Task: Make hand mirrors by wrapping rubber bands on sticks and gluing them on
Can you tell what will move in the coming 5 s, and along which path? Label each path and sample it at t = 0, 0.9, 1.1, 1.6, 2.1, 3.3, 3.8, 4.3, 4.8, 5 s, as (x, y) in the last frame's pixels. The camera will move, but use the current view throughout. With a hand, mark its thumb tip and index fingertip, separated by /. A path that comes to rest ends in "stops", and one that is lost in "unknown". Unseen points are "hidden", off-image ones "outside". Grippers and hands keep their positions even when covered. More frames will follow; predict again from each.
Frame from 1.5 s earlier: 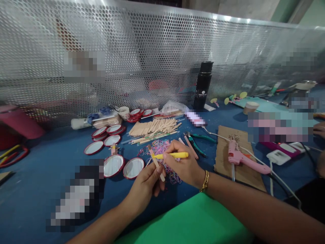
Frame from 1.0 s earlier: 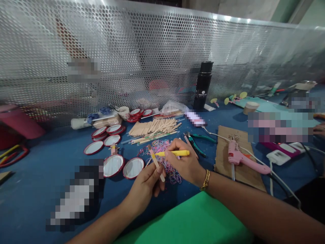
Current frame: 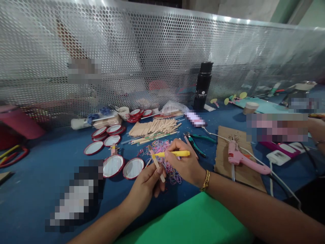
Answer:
wooden craft stick: (157, 165) (157, 165) (157, 165) (157, 164) (157, 165) (157, 164) (157, 161) (160, 160) (165, 154) (163, 157)
yellow marker: (174, 154) (172, 154) (173, 153) (172, 155) (171, 156) (172, 156) (174, 151) (174, 150) (179, 147) (177, 148)
left hand: (166, 166)/(165, 177) (167, 166)/(165, 178) (166, 166)/(165, 178) (166, 165)/(165, 177) (166, 166)/(165, 178) (166, 166)/(164, 176) (165, 165)/(165, 174) (171, 164)/(166, 176) (177, 160)/(172, 166) (177, 161)/(173, 168)
right hand: (166, 153)/(169, 157) (166, 153)/(169, 157) (168, 152)/(170, 156) (166, 154)/(170, 159) (166, 155)/(170, 159) (166, 154)/(170, 158) (163, 156)/(161, 150) (163, 159)/(164, 150) (166, 155)/(168, 146) (166, 155)/(167, 147)

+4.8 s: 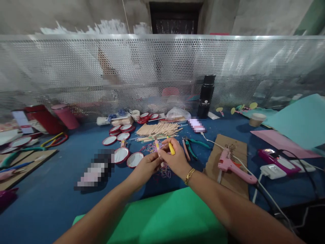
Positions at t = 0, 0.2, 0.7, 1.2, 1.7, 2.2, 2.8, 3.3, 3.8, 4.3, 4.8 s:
wooden craft stick: (159, 151) (157, 153) (154, 155) (157, 157) stops
yellow marker: (171, 147) (169, 147) (166, 152) (172, 155) (168, 161) (168, 159) (169, 159) (167, 160) (169, 159) (167, 161) (172, 154)
left hand: (167, 156)/(164, 162) (167, 157)/(164, 163) (162, 156)/(161, 166) (163, 158)/(163, 168) stops
right hand: (160, 151)/(163, 145) (159, 151)/(162, 146) (162, 149)/(159, 143) (167, 154)/(165, 151) (164, 161)/(164, 160) (165, 158)/(166, 158) (165, 158)/(166, 159) (164, 158)/(164, 160) (165, 158)/(165, 159) (164, 159)/(164, 161) (169, 152)/(168, 153)

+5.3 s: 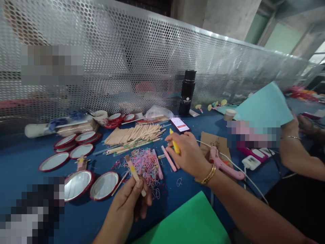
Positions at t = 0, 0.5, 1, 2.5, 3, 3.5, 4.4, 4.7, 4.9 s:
wooden craft stick: (136, 176) (130, 176) (125, 177) (118, 172) (119, 172) (121, 171) (120, 177) (124, 180) (131, 185)
yellow marker: (175, 144) (163, 152) (149, 178) (155, 177) (166, 161) (167, 166) (167, 166) (167, 166) hidden
pink marker: (158, 165) (158, 165) (158, 165) (158, 165) (158, 165) (159, 163) (137, 173) (139, 176) (151, 177)
left hand: (146, 180)/(148, 194) (142, 180)/(144, 181) (143, 180)/(144, 183) (126, 175)/(135, 174) (126, 174)/(135, 172) (131, 175)/(136, 175) (138, 179)/(136, 184) (138, 180)/(135, 194) (142, 185)/(140, 200)
right hand: (169, 148)/(166, 142) (166, 155)/(160, 154) (145, 190)/(140, 179) (157, 176)/(153, 177) (162, 169)/(166, 165) (164, 170)/(166, 167) (164, 152)/(170, 163) (163, 153)/(167, 164) (155, 162)/(154, 173)

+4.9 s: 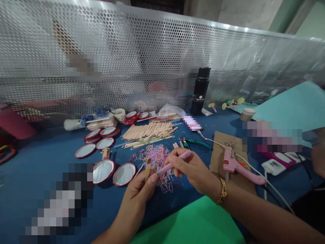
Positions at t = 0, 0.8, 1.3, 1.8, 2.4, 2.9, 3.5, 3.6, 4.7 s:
wooden craft stick: (147, 174) (150, 177) (140, 166) (158, 173) (156, 170) (156, 168) (157, 170) (157, 170) (155, 168)
pink marker: (173, 163) (177, 168) (170, 155) (173, 163) (179, 158) (181, 176) (183, 188) (179, 186) (179, 184)
left hand: (157, 175)/(155, 189) (158, 177)/(159, 197) (150, 169)/(154, 178) (166, 178)/(173, 193) (166, 178)/(166, 191) (165, 174)/(165, 185) stops
right hand: (170, 155)/(169, 165) (160, 186)/(157, 167) (165, 166)/(164, 151) (161, 176)/(165, 161) (171, 157)/(167, 157) (168, 163)/(166, 160) (168, 168)/(168, 169) (168, 167)/(170, 170) (169, 165)/(169, 169)

